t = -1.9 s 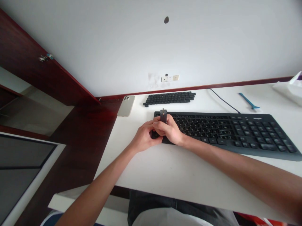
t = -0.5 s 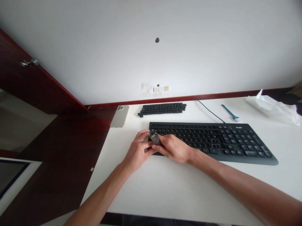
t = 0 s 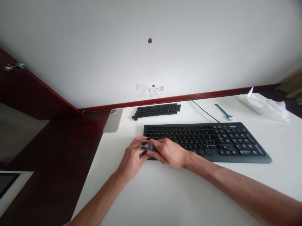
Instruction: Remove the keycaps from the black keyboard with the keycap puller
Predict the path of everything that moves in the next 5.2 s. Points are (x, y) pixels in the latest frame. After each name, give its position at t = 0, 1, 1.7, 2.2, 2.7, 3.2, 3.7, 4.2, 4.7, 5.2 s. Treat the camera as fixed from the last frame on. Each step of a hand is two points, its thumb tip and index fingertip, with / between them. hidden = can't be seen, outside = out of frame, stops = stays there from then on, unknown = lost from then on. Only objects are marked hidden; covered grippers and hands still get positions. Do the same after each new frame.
black wire keycap puller: (147, 146) (168, 130) (190, 118) (190, 118) (192, 118) (192, 118) (186, 122) (175, 128) (178, 135) (174, 142)
small black keycap: hidden (133, 133) (141, 122) (141, 121) (140, 119) stops
left hand: (151, 150)/(153, 146) (134, 135)/(133, 131) (141, 122)/(142, 122) (139, 124)/(141, 121) (138, 122)/(140, 120) (137, 122)/(140, 118) (152, 133)/(153, 133) (157, 156)/(156, 150) stops
right hand: (148, 154)/(147, 149) (156, 139)/(157, 143) (176, 126)/(179, 132) (176, 124)/(179, 130) (177, 124)/(179, 130) (176, 124)/(179, 130) (171, 126)/(170, 135) (163, 139)/(163, 141) (166, 146)/(164, 146) (162, 153)/(159, 153)

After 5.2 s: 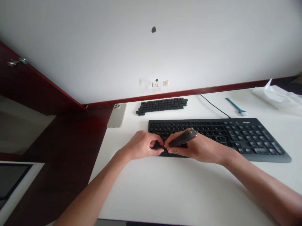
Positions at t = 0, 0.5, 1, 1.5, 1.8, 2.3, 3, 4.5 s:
black wire keycap puller: (182, 138) (182, 136) (182, 134) (175, 135) (174, 133) (182, 124) (176, 132) (169, 137)
left hand: (161, 150)/(162, 147) (162, 151)/(161, 147) (166, 155)/(163, 147) (164, 150)/(160, 148) (165, 149)/(164, 147) (172, 155)/(176, 133) (163, 149)/(163, 147) (169, 149)/(172, 135)
right hand: (170, 150)/(166, 150) (169, 147)/(166, 147) (169, 148)/(165, 146) (164, 148)/(162, 146) (162, 146)/(162, 146) (167, 137)/(165, 139) (166, 146)/(165, 146) (162, 147)/(168, 149)

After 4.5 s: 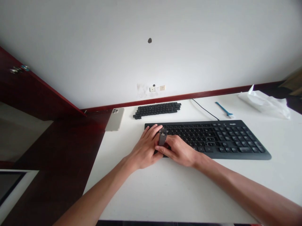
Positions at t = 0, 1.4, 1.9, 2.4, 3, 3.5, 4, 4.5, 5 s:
black wire keycap puller: (162, 138) (177, 121) (177, 122) (175, 123) (173, 124) (172, 124) stops
small black keycap: hidden hidden (138, 127) (137, 127) (137, 126) (140, 124) (143, 117) stops
left hand: (163, 150)/(166, 137) (160, 156)/(161, 146) (142, 128)/(141, 126) (140, 129)/(138, 125) (138, 127)/(139, 127) (138, 125)/(141, 126) (143, 119)/(144, 120) (141, 120)/(142, 117) (138, 119)/(140, 119)
right hand: (156, 148)/(162, 150) (166, 127)/(166, 132) (166, 128)/(166, 133) (164, 130)/(164, 133) (163, 131)/(164, 135) stops

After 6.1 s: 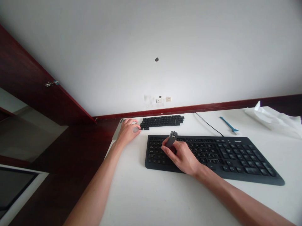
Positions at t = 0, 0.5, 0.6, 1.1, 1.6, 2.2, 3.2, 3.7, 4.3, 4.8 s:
black wire keycap puller: (171, 140) (171, 140) (171, 140) (171, 140) (170, 140) (170, 140) (180, 133) (181, 145) (178, 148) (179, 142)
left hand: (139, 130)/(140, 130) (141, 130)/(142, 130) (141, 129)/(142, 130) (145, 130)/(145, 125) (145, 129)/(146, 125) (148, 130)/(149, 125) (160, 131)/(161, 135) (186, 173)/(182, 151) (188, 177)/(180, 155) (182, 159)/(167, 153)
right hand: (163, 146)/(164, 149) (163, 146)/(164, 150) (163, 146)/(164, 150) (163, 146)/(164, 150) (163, 146)/(164, 150) (162, 146)/(164, 150) (168, 142)/(168, 146) (186, 167)/(183, 169) (187, 170)/(186, 170) (183, 158)/(182, 160)

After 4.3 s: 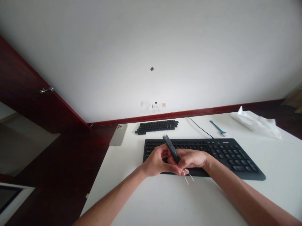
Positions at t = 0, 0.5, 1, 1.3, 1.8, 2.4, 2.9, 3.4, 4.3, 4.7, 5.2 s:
black wire keycap puller: (172, 150) (173, 144) (186, 125) (183, 132) (174, 148) (173, 150) (175, 151) (176, 151) (171, 149) (170, 156) (163, 157)
left hand: (182, 176)/(175, 156) (176, 160)/(163, 155) (160, 163)/(158, 158) (161, 169)/(162, 163) (161, 167)/(160, 165) (160, 167)/(157, 166) (160, 168)/(159, 165) (159, 167)/(159, 165) (160, 169)/(157, 163) (163, 167)/(155, 165) (161, 166)/(160, 165)
right hand: (181, 170)/(180, 170) (177, 159)/(177, 161) (172, 132)/(170, 133) (170, 139)/(170, 139) (163, 158)/(163, 156) (162, 162)/(161, 161) (164, 159)/(161, 158) (165, 158)/(163, 158) (160, 159)/(163, 163) (160, 165)/(162, 165) (162, 166)/(162, 165)

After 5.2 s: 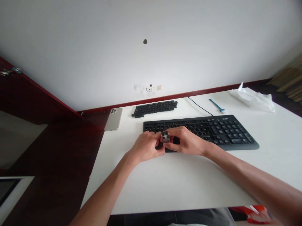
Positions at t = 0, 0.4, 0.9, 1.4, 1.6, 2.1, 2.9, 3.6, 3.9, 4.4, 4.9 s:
black wire keycap puller: (165, 137) (152, 141) (154, 142) (152, 142) (151, 143) (163, 132) (170, 133) (171, 133) (172, 134) (172, 135) (173, 137)
left hand: (162, 146)/(161, 145) (161, 146)/(164, 141) (161, 145)/(162, 143) (161, 146)/(164, 141) (160, 145)/(161, 145) (161, 146)/(164, 143) (161, 146)/(159, 145) (159, 147)/(156, 146) (161, 145)/(157, 146) (165, 146)/(162, 145) (165, 146)/(166, 139)
right hand: (165, 146)/(164, 145) (162, 145)/(161, 144) (164, 145)/(160, 143) (164, 146)/(159, 139) (162, 145)/(157, 137) (164, 143)/(167, 141) (166, 143)/(164, 143) (164, 144)/(163, 145) (165, 145)/(164, 146) (159, 142)/(167, 150) (161, 140)/(165, 147)

